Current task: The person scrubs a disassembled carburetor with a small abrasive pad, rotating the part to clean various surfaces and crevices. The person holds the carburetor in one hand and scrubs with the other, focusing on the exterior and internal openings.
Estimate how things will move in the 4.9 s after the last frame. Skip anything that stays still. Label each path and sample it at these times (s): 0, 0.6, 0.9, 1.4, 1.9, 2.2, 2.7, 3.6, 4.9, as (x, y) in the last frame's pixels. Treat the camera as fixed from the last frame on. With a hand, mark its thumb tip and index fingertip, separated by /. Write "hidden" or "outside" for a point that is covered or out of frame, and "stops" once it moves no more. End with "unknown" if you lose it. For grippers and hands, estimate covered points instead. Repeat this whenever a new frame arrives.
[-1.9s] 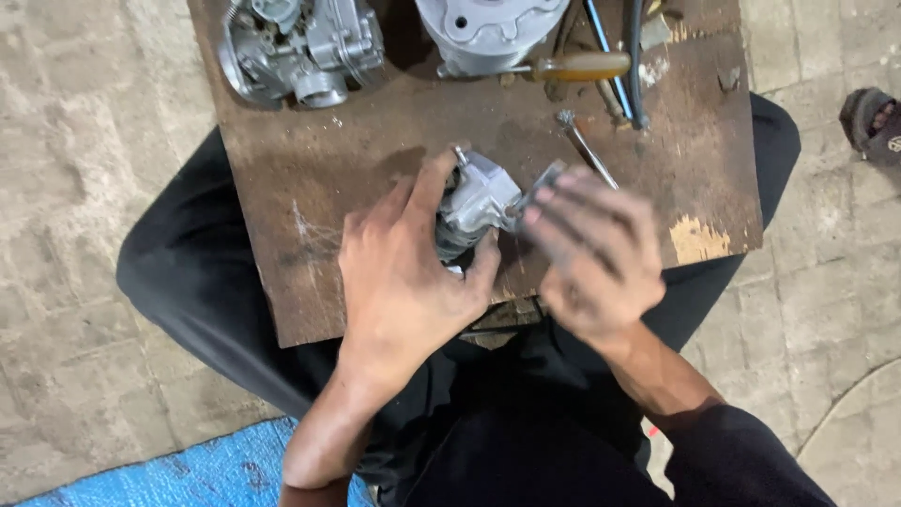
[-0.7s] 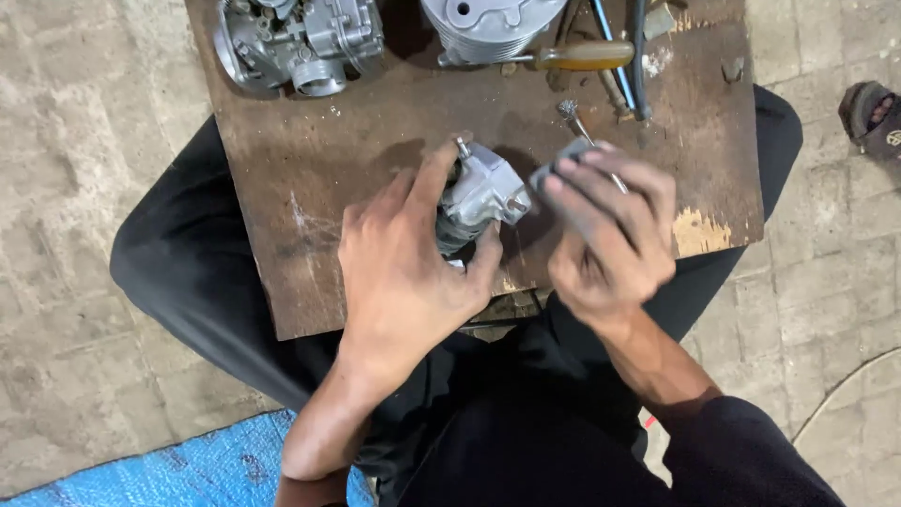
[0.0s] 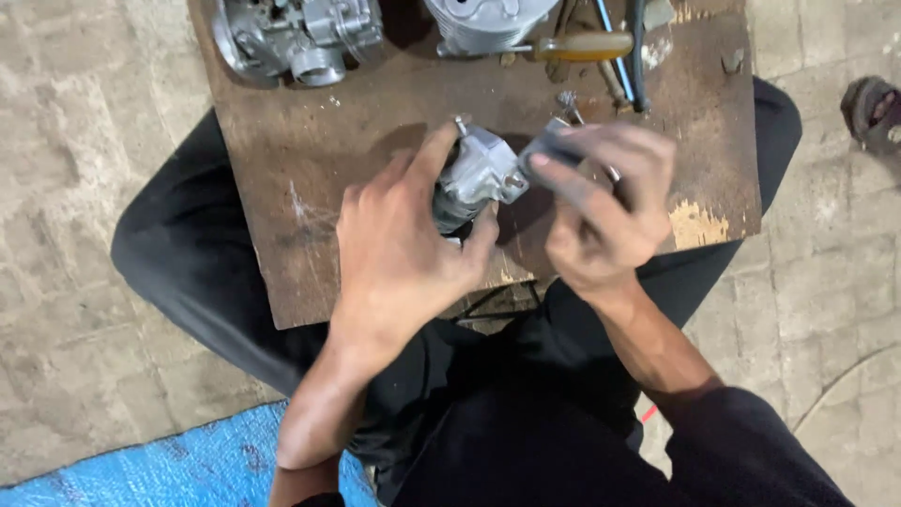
silver carburetor with cream plastic fitting: (474, 176) (458, 177) (452, 196) (428, 206) (434, 197) (429, 196) (438, 193) stops
small gray abrasive pad: (549, 152) (588, 111) (586, 140) (586, 139) (530, 168) (517, 180) (528, 168) (530, 149) (523, 184)
left hand: (482, 218)/(449, 128) (481, 180)/(469, 92) (465, 290)/(451, 137) (441, 220)/(417, 133) (415, 213)/(429, 127) (413, 206)/(423, 127) (424, 213)/(435, 128) (425, 213)/(438, 130) (428, 214)/(442, 132)
right hand: (541, 193)/(531, 162) (563, 174)/(598, 119) (574, 150)/(591, 135) (586, 141)/(600, 136) (523, 194)/(522, 174) (521, 190)/(505, 184) (539, 174)/(520, 164) (545, 165)/(523, 154) (534, 198)/(514, 186)

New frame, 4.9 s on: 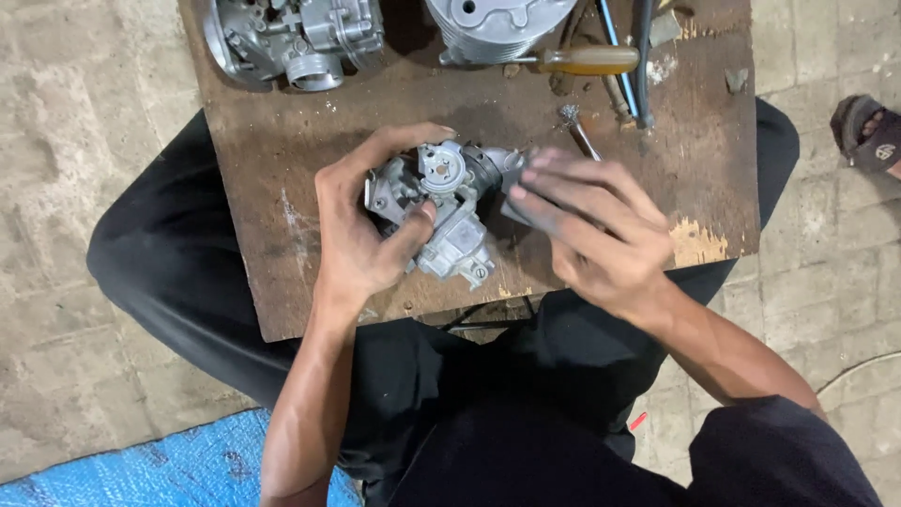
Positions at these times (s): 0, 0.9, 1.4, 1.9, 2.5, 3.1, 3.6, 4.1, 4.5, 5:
small gray abrasive pad: (521, 194) (537, 168) (518, 193) (519, 195) (509, 200) (507, 191) (520, 182) (560, 163) (520, 187) (519, 161)
left hand: (425, 222)/(441, 139) (426, 222)/(443, 139) (427, 227)/(443, 137) (424, 228)/(434, 140) (423, 227)/(435, 138) (421, 221)/(434, 136) (420, 221)/(438, 140) (435, 132)/(436, 139) (415, 124)/(422, 145) (421, 123)/(427, 148)
right hand: (531, 208)/(513, 196) (540, 195)/(519, 177) (502, 216)/(500, 202) (512, 204)/(510, 196) (517, 221)/(499, 204) (507, 194)/(491, 203) (538, 168)/(521, 180) (556, 170)/(550, 161) (492, 211)/(503, 198) (523, 190)/(504, 168)

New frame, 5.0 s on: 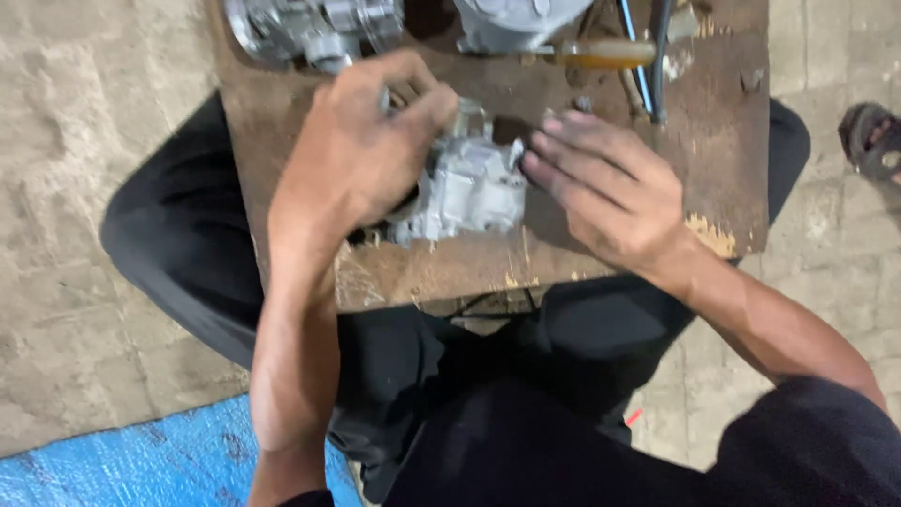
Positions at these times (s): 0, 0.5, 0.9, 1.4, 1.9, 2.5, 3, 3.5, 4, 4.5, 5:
silver carburetor with cream plastic fitting: (456, 175) (455, 170) (455, 166) (443, 170) (446, 166) (454, 188) (457, 171) (469, 160) (470, 158) (470, 131) (505, 100)
small gray abrasive pad: (542, 149) (532, 169) (542, 145) (524, 176) (518, 199) (536, 165) (532, 186) (540, 189) (548, 191) (558, 151) (546, 162)
left hand: (445, 102)/(448, 129) (440, 100)/(440, 129) (440, 91)/(443, 128) (437, 97)/(443, 108) (452, 114)/(452, 94) (466, 161)/(477, 94) (474, 122)/(467, 67) (474, 75)/(463, 106) (466, 77)/(457, 115) (471, 118)/outside (520, 167)/(507, 32)
right hand: (543, 179)/(525, 155) (512, 208)/(521, 192) (536, 175)/(525, 162) (513, 186)/(510, 191) (509, 216)/(506, 227) (532, 180)/(527, 188) (526, 206)/(519, 212) (522, 222)/(519, 221) (520, 214)/(532, 209) (558, 168)/(535, 153) (539, 175)/(531, 161)

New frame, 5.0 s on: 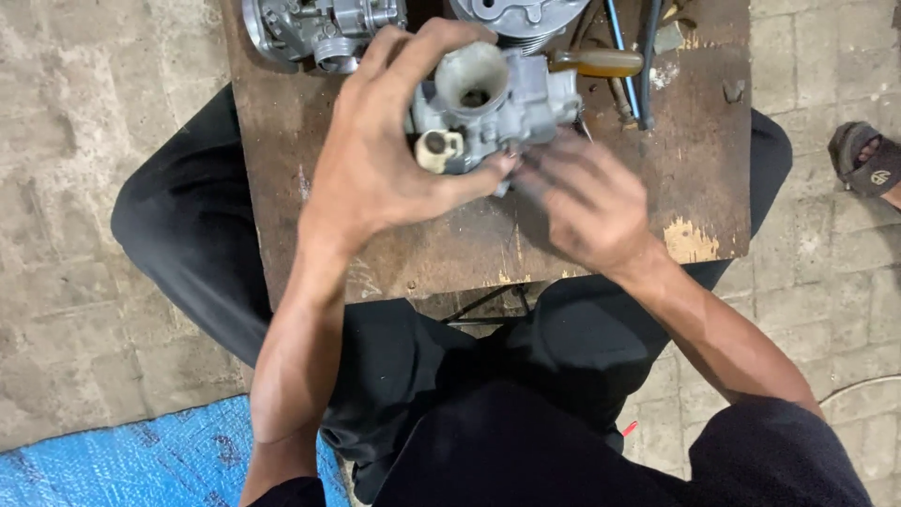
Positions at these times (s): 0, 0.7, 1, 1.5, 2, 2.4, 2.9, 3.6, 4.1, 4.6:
silver carburetor with cream plastic fitting: (493, 107) (510, 80) (504, 83) (516, 70) (513, 75) (515, 74) (506, 72) (493, 90) (495, 94) (443, 134)
small gray abrasive pad: (535, 169) (541, 152) (534, 169) (521, 178) (516, 190) (527, 181) (531, 180) (512, 215) (510, 207) (642, 159)
left hand: (508, 168)/(493, 48) (519, 132)/outside (518, 122)/(486, 4) (520, 123)/outside (541, 123)/outside (541, 125)/outside (516, 117)/outside (508, 137)/(484, 28) (503, 152)/(489, 34) (460, 184)/(418, 88)
right hand: (529, 181)/(521, 168) (545, 169)/(525, 160) (535, 185)/(523, 171) (514, 195)/(511, 188) (524, 215)/(505, 194) (528, 194)/(526, 196) (523, 195)/(519, 186) (524, 248)/(505, 227) (524, 244)/(506, 222) (627, 165)/(625, 156)

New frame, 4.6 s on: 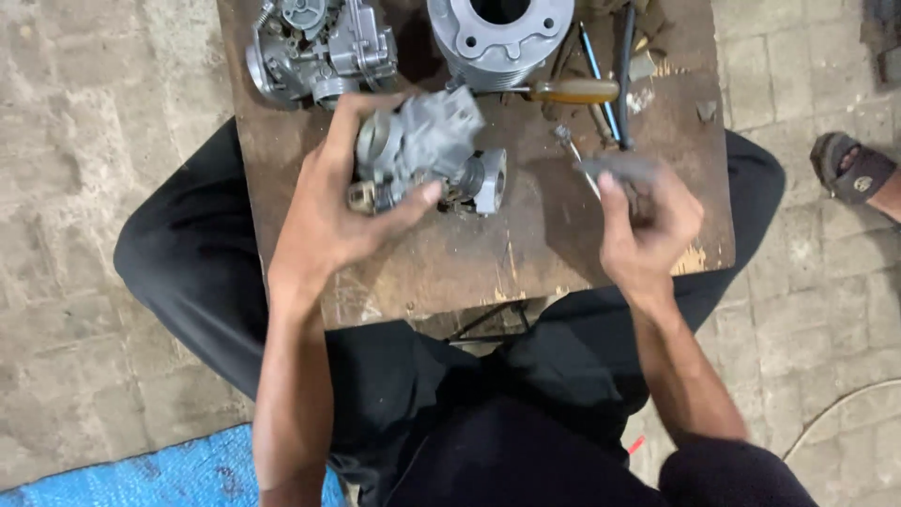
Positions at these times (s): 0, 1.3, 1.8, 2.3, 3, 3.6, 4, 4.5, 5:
silver carburetor with cream plastic fitting: (427, 152) (442, 206) (439, 148) (439, 115) (429, 128) (439, 133) (435, 126) (423, 103) (436, 115)
small gray abrasive pad: (617, 169) (661, 257) (505, 62) (531, 103) (512, 119) (558, 43) (573, 16) (514, 56) (540, 74)
left hand: (444, 198)/(401, 111) (473, 281)/(458, 182) (480, 206)/(451, 106) (474, 158)/(446, 77) (464, 177)/(438, 88) (462, 182)/(443, 99) (460, 170)/(436, 92) (455, 152)/(436, 63) (461, 162)/(452, 75)
right hand: (603, 175)/(600, 167) (650, 288)/(649, 256) (518, 51)/(511, 52) (540, 125)/(535, 109) (503, 118)/(497, 131) (563, 80)/(529, 8) (567, 46)/(557, 34) (521, 118)/(517, 81) (532, 94)/(519, 75)

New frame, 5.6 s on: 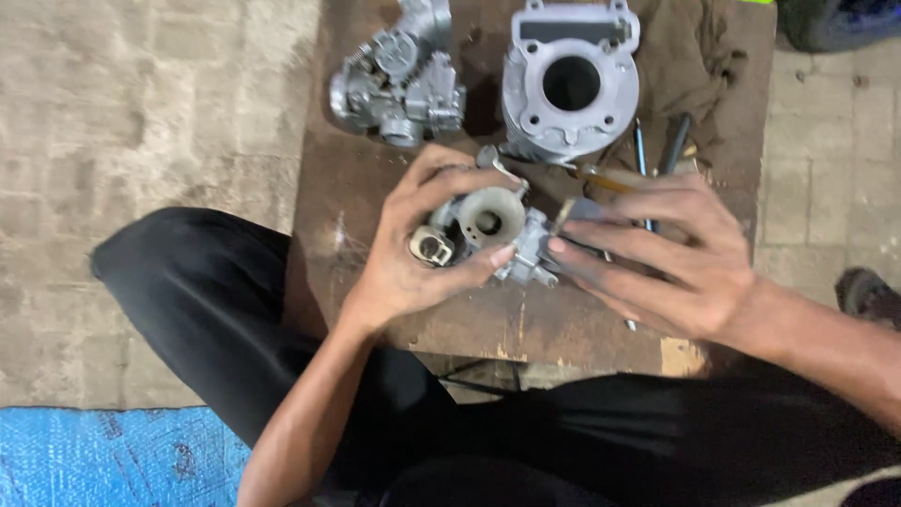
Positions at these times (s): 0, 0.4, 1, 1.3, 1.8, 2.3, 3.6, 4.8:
silver carburetor with cream plastic fitting: (489, 225) (491, 226) (495, 230) (494, 236) stops
small gray abrasive pad: (580, 225) (582, 225) (567, 249) (563, 257) (559, 261) (557, 266) (582, 202) (566, 220)
left hand: (508, 261)/(509, 186) (514, 267)/(513, 188) (519, 259)/(515, 194) (519, 265)/(516, 203) stops
right hand: (561, 259)/(561, 256) (575, 259)/(567, 254) (554, 279)/(543, 280) (544, 316)/(537, 308) (544, 304)/(537, 304) (546, 300)/(540, 307) (600, 270)/(597, 230) (592, 207)/(572, 205)

